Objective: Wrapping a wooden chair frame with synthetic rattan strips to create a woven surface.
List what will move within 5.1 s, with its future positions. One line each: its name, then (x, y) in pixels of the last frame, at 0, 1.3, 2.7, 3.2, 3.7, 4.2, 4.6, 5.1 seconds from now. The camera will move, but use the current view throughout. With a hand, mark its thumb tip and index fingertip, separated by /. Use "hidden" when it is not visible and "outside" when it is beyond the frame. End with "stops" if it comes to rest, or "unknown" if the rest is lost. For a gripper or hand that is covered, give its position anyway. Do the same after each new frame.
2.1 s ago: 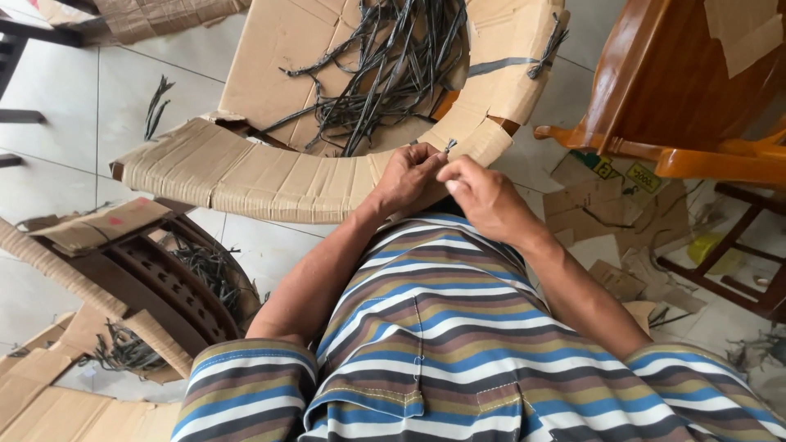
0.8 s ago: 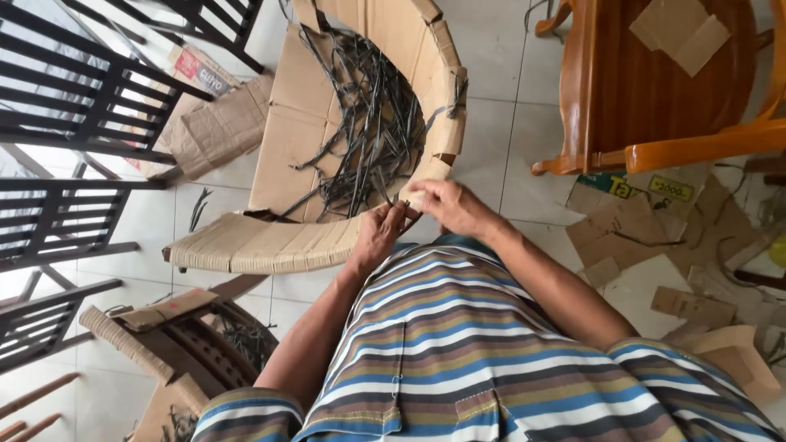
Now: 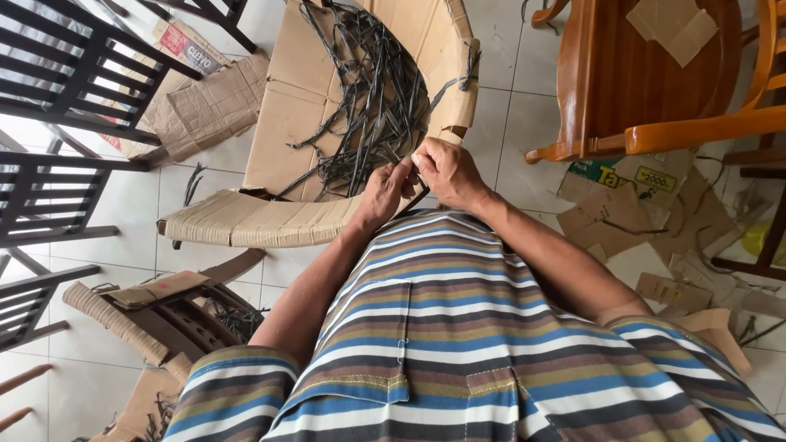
black synthetic rattan strip: (411, 166) (426, 161) (411, 166) (401, 177) (412, 176) (409, 175) (412, 187) (433, 166)
left hand: (409, 160)/(417, 182) (413, 162)/(412, 183) (414, 152)/(407, 172) (405, 156)/(408, 150) (413, 189)/(408, 190) (415, 190)/(410, 197) (395, 186)/(393, 196) (429, 176)/(427, 179)
right hand: (417, 158)/(420, 165) (447, 142)/(445, 153) (415, 176)/(410, 167) (406, 179)/(406, 182) (416, 177)/(415, 180) (416, 176)/(415, 180) (447, 196)/(448, 201) (458, 178)/(462, 190)

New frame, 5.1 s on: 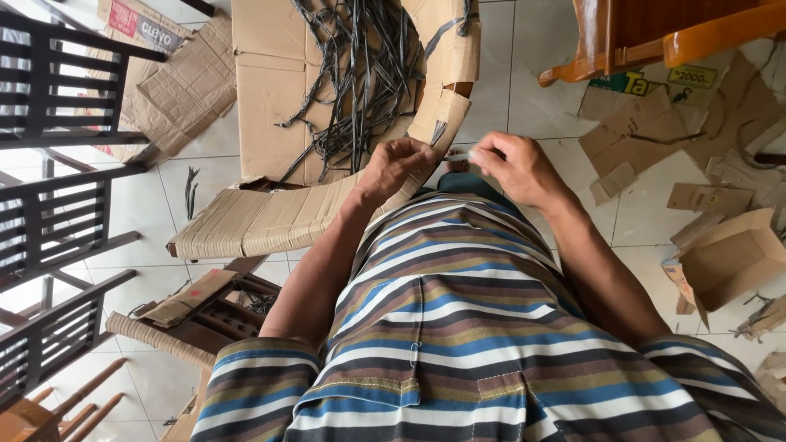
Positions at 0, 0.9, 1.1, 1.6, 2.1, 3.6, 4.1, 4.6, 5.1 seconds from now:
black synthetic rattan strip: (440, 142) (414, 136) (420, 141) (422, 143) (429, 149) (419, 157) (422, 159) (422, 152) (422, 152)
left hand: (437, 153)/(435, 156) (431, 144)/(428, 154) (422, 137)/(424, 144) (427, 157)/(413, 134) (425, 156)/(418, 141) (417, 166)/(408, 167) (416, 172)/(403, 174) (378, 215)/(364, 203) (355, 203)/(342, 215)
right hand: (472, 154)/(477, 165) (434, 146)/(428, 133) (427, 156)/(428, 135) (427, 146)/(425, 144) (430, 152)/(428, 152) (445, 154)/(450, 158) (451, 161)/(455, 166) (548, 212)/(549, 214) (557, 197)/(558, 198)

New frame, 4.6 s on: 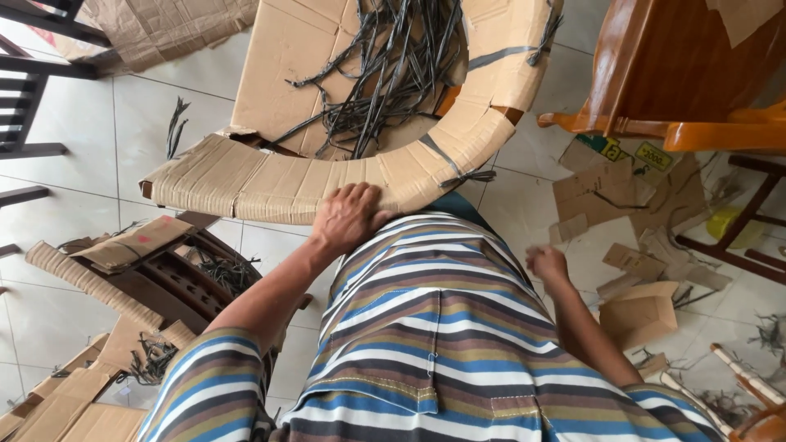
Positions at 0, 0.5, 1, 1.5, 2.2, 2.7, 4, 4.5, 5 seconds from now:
black synthetic rattan strip: hidden hidden hidden hidden hidden (404, 19) (454, 78) (472, 132) (490, 83)
left hand: (390, 212)/(376, 195) (371, 194)/(350, 201) (369, 196)/(348, 201) (362, 189)/(345, 195) (353, 204)/(343, 221) (349, 202)/(341, 229) (433, 88)/(448, 64) (341, 237)/(355, 225) (348, 259)/(363, 248)
right hand: (530, 247)/(528, 249) (539, 235)/(537, 236) (557, 186)/(552, 192) (579, 92)/(573, 99) outside (421, 15)/(420, 23) (511, 79)/(494, 85) outside/(597, 10) outside

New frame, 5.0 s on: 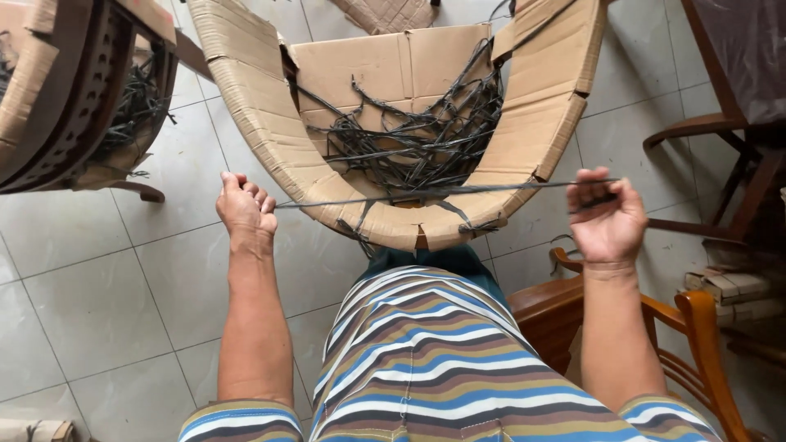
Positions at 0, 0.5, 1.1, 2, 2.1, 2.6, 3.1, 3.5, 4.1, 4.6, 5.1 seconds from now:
black synthetic rattan strip: (424, 194) (529, 239) (442, 215) (280, 242) (273, 238) (211, 163) (196, 83) (208, 46) (273, 37) (288, 73) (283, 59)
left hand: (225, 174)/(244, 181) (386, 176)/(389, 176) (418, 205)/(436, 203) (203, 265)/(228, 258) (194, 261)/(219, 254) (120, 170)/(147, 174) (109, 55)/(136, 68) (204, 25)/(217, 45) (167, 8)/(176, 23) (243, 85)/(244, 92) (243, 65)/(238, 76)
right hand: (622, 182)/(617, 189) (639, 157)/(623, 154) (464, 218)/(453, 217) (343, 218)/(347, 224) (334, 212)/(339, 219) (281, 153)/(285, 159) (281, 97)/(281, 104) (209, 62)/(210, 50) (319, 69)/(321, 66) (284, 78)/(282, 81) (278, 55)/(283, 67)

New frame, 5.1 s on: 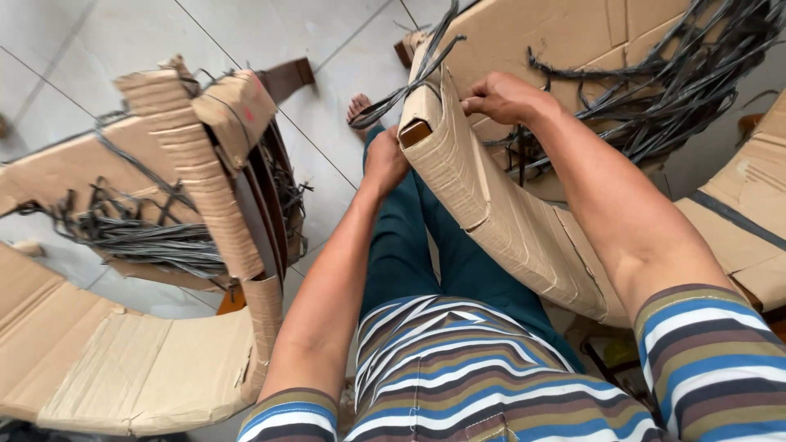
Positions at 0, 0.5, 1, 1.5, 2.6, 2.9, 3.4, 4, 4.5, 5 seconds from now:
black synthetic rattan strip: (465, 103) (526, 127) (498, 152) (467, 207) (452, 163) (436, 163) (429, 171) (439, 195) (446, 172) (437, 189)
left hand: (412, 135)/(408, 147) (383, 195)/(387, 208) (456, 198)/(457, 195) (472, 202)/(470, 200) (434, 149)/(431, 168) (443, 155)/(439, 177) (425, 143)/(432, 166) (425, 185)/(419, 172) (433, 187)/(426, 191) (419, 207)/(410, 208)
right hand: (462, 103)/(467, 113) (577, 103)/(563, 119) (500, 196)/(491, 201) (483, 197)/(474, 203) (480, 162)/(478, 165) (460, 190)/(454, 175) (450, 195)/(440, 185) (459, 208)/(454, 210) (451, 184)/(456, 192) (461, 168)/(459, 170)

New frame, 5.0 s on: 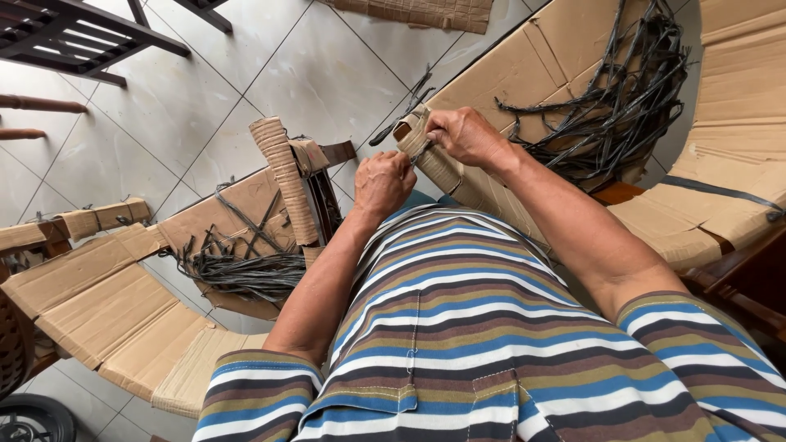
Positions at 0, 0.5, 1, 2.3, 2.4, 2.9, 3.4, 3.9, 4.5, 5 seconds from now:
black synthetic rattan strip: (418, 153) (416, 148) (423, 147) (424, 135) (424, 137) (425, 137) (423, 131) (422, 133) (421, 140) (414, 141)
left hand: (410, 169)/(405, 170) (400, 164)/(403, 170) (409, 150)/(415, 161) (430, 139)/(427, 136) (426, 138)/(424, 137) (423, 136)/(425, 142) (425, 148)/(411, 126) (421, 149)/(413, 125) (420, 148)/(411, 123) (413, 150)/(407, 130)

